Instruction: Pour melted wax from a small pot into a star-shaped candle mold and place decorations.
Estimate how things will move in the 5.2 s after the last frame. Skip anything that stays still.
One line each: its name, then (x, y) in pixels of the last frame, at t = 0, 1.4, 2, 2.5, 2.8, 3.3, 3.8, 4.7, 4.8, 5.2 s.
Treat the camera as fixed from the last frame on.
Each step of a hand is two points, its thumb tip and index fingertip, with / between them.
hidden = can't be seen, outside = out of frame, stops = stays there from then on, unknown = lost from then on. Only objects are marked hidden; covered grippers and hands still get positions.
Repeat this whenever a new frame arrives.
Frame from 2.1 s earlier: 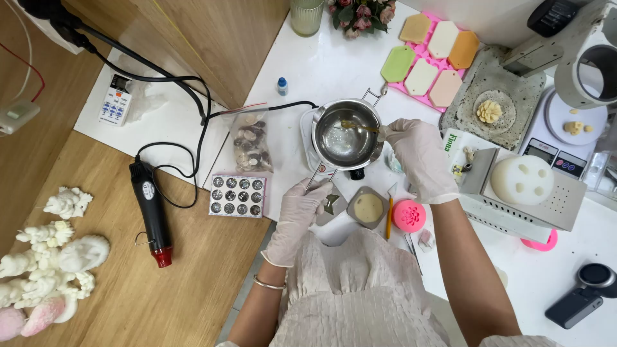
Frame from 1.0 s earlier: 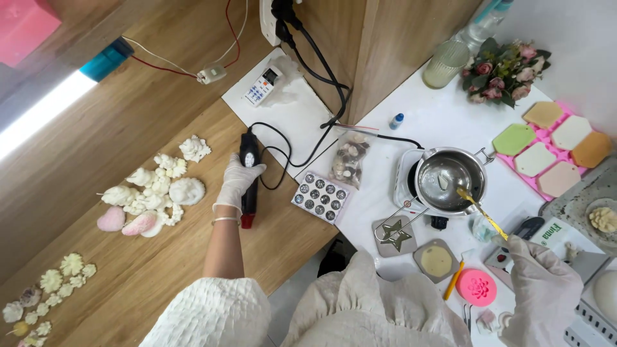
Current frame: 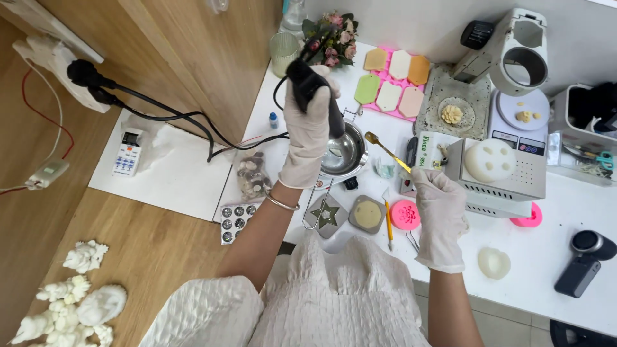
long gold stirring spoon: (392, 155) (369, 158) (370, 151) (375, 152) (372, 150) (355, 148) (352, 156) (364, 145) (365, 145) (372, 137)
black heat gun with red nozzle: (316, 99) (339, 93) (341, 89) (347, 93) (339, 88) (328, 88) stops
left hand: (324, 88)/(318, 74) (356, 94)/(349, 80) (360, 91)/(352, 76) (365, 94)/(358, 83) (355, 90)/(348, 72) (345, 91)/(338, 73) (346, 97)/(338, 78) (343, 94)/(332, 75) (347, 94)/(336, 74) (340, 91)/(327, 72)
right hand: (418, 170)/(415, 176) (375, 158)/(382, 163) (380, 155)/(386, 159) (381, 154)/(387, 162) (380, 154)/(384, 160) (367, 151)/(372, 155) (363, 158)/(368, 161) (374, 146)/(381, 150) (371, 146)/(377, 149) (381, 142)/(385, 148)

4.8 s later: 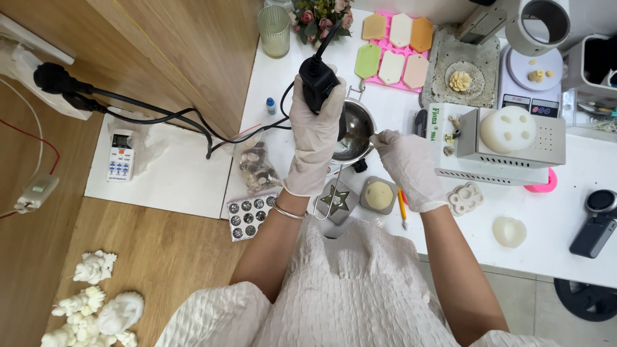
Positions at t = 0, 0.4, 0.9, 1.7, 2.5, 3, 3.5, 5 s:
long gold stirring spoon: (364, 140) (371, 131) (366, 129) (368, 139) (371, 134) (368, 130) (366, 126) (365, 125)
black heat gun with red nozzle: (323, 95) (318, 95) (322, 85) (328, 91) (322, 92) (314, 90) stops
left hand: (341, 92)/(326, 71) (333, 89)/(316, 70) (340, 80)/(321, 59) (346, 89)/(328, 65) (338, 91)/(316, 66) (330, 85)/(312, 66) stops
right hand: (370, 141)/(377, 143) (381, 136)/(386, 141) (372, 130)/(379, 134) (374, 139)/(382, 141) (380, 136)/(386, 140) (377, 134)/(382, 139) (373, 129)/(378, 135) (372, 127)/(377, 132)

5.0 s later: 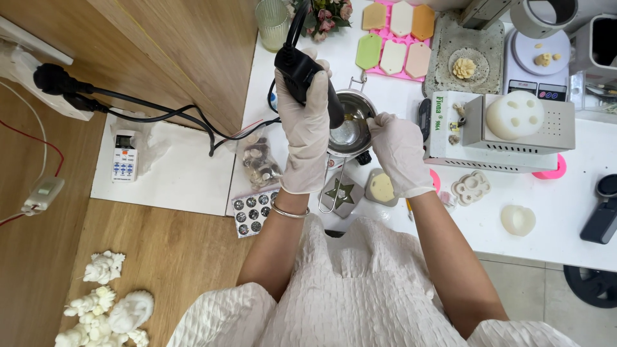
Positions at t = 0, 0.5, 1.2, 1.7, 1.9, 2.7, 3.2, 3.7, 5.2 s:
long gold stirring spoon: (363, 120) (365, 122) (347, 125) (373, 128) (371, 129) (367, 133) (366, 138) (370, 134) (363, 128)
black heat gun with red nozzle: (309, 84) (306, 84) (296, 85) (306, 86) (310, 86) (309, 89) (315, 91) (316, 91) (301, 91)
left hand: (324, 77)/(305, 57) (321, 77)/(303, 57) (308, 77)/(291, 58) (321, 79)/(303, 61) (326, 80)/(305, 59) (325, 83)/(303, 64) (331, 87)/(306, 63) (332, 86)/(308, 61) (307, 83)/(291, 62)
right hand: (370, 122)/(376, 126) (373, 121)/(377, 126) (355, 125)/(358, 130) (381, 122)/(385, 128) (378, 125)/(383, 130) (374, 133)/(379, 134) (374, 133)/(379, 135) (379, 130)/(384, 135) (371, 129)/(375, 133)

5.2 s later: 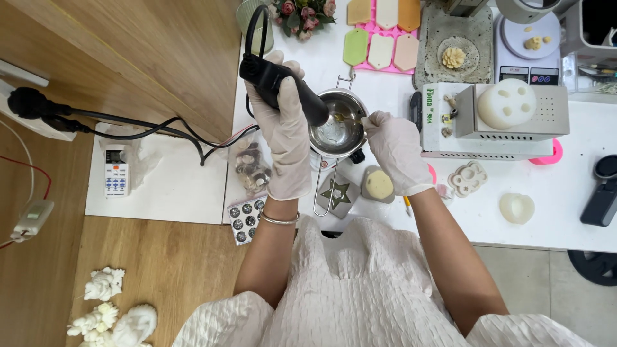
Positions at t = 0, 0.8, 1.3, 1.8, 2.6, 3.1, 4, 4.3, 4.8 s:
small steel melting pot: (337, 123) (337, 123) (337, 123) (337, 123) (337, 123) (337, 123) (337, 123) (332, 116) (330, 111)
long gold stirring spoon: (356, 120) (363, 126) (366, 124) (362, 135) (381, 131) (339, 121) (339, 124) (352, 113) (360, 105)
black heat gun with red nozzle: (286, 90) (307, 93) (304, 91) (297, 80) (233, 137) (192, 240) (184, 278) stops
left hand: (292, 81)/(275, 59) (322, 90)/(301, 66) (330, 100)/(310, 76) (318, 90)/(300, 64) (210, 170)/(219, 124) (212, 234)/(194, 236) (335, 183)/(327, 182) (334, 171)/(337, 193) (327, 183)/(328, 206)
right hand: (364, 122)/(369, 125) (368, 127)/(374, 129) (376, 130)/(384, 134) (373, 132)/(381, 135) (400, 137)/(405, 141) (359, 119)/(364, 119) (357, 123)/(357, 116) (362, 125)/(364, 121) (386, 117)/(371, 104)

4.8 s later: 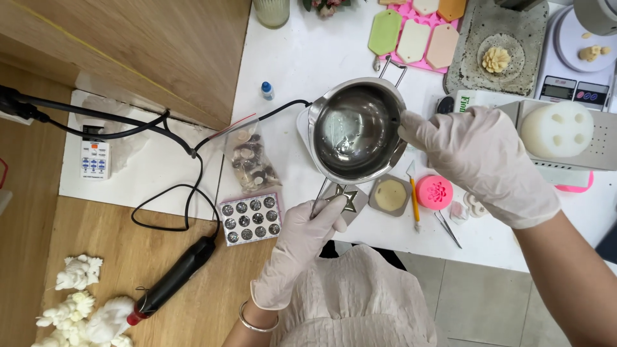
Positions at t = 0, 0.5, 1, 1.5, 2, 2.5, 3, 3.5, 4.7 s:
small steel melting pot: (358, 130) (377, 138) (378, 140) (377, 142) (371, 147) (364, 179) (379, 202) (391, 203) (385, 206)
long gold stirring spoon: (393, 120) (414, 123) (387, 132) (412, 128) (382, 155) (409, 161) (383, 189) (408, 193) (406, 197)
left hand: (341, 203)/(338, 229) (349, 217)/(345, 241) (345, 218)/(339, 241) (343, 216)/(337, 239) (340, 217)/(337, 241) (334, 234)/(330, 263) (334, 254)/(327, 284) (343, 260)/(333, 289) (324, 259)/(329, 249)
right hand: (423, 139)/(407, 121) (466, 148)/(426, 115) (461, 148)/(420, 118) (448, 152)/(426, 113) (452, 151)/(428, 122) (464, 194)/(457, 165) (422, 203)/(422, 190) (438, 210)/(432, 190) (441, 213)/(424, 196)

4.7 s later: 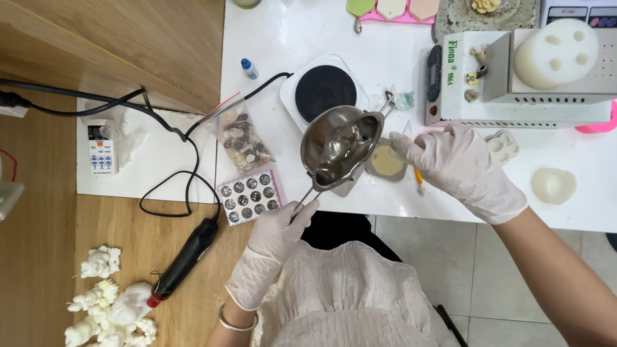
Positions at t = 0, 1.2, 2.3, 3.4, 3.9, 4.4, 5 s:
small steel melting pot: (339, 146) (338, 164) (334, 162) (338, 152) (352, 152) (355, 159) (351, 167)
long gold stirring spoon: (374, 141) (370, 166) (365, 175) (384, 168) (389, 160) (393, 173) (396, 179)
left hand: (307, 218)/(312, 207) (296, 222)/(304, 210) (295, 213)/(297, 208) (286, 210)/(304, 197) (309, 203)/(297, 206) (312, 204)/(294, 210) (309, 214)/(291, 220)
right hand: (414, 152)/(391, 136) (411, 174)/(391, 160) (396, 179)/(381, 164) (423, 179)/(410, 167) (419, 167)/(402, 152) (430, 182)/(412, 166) (424, 191)/(414, 175)

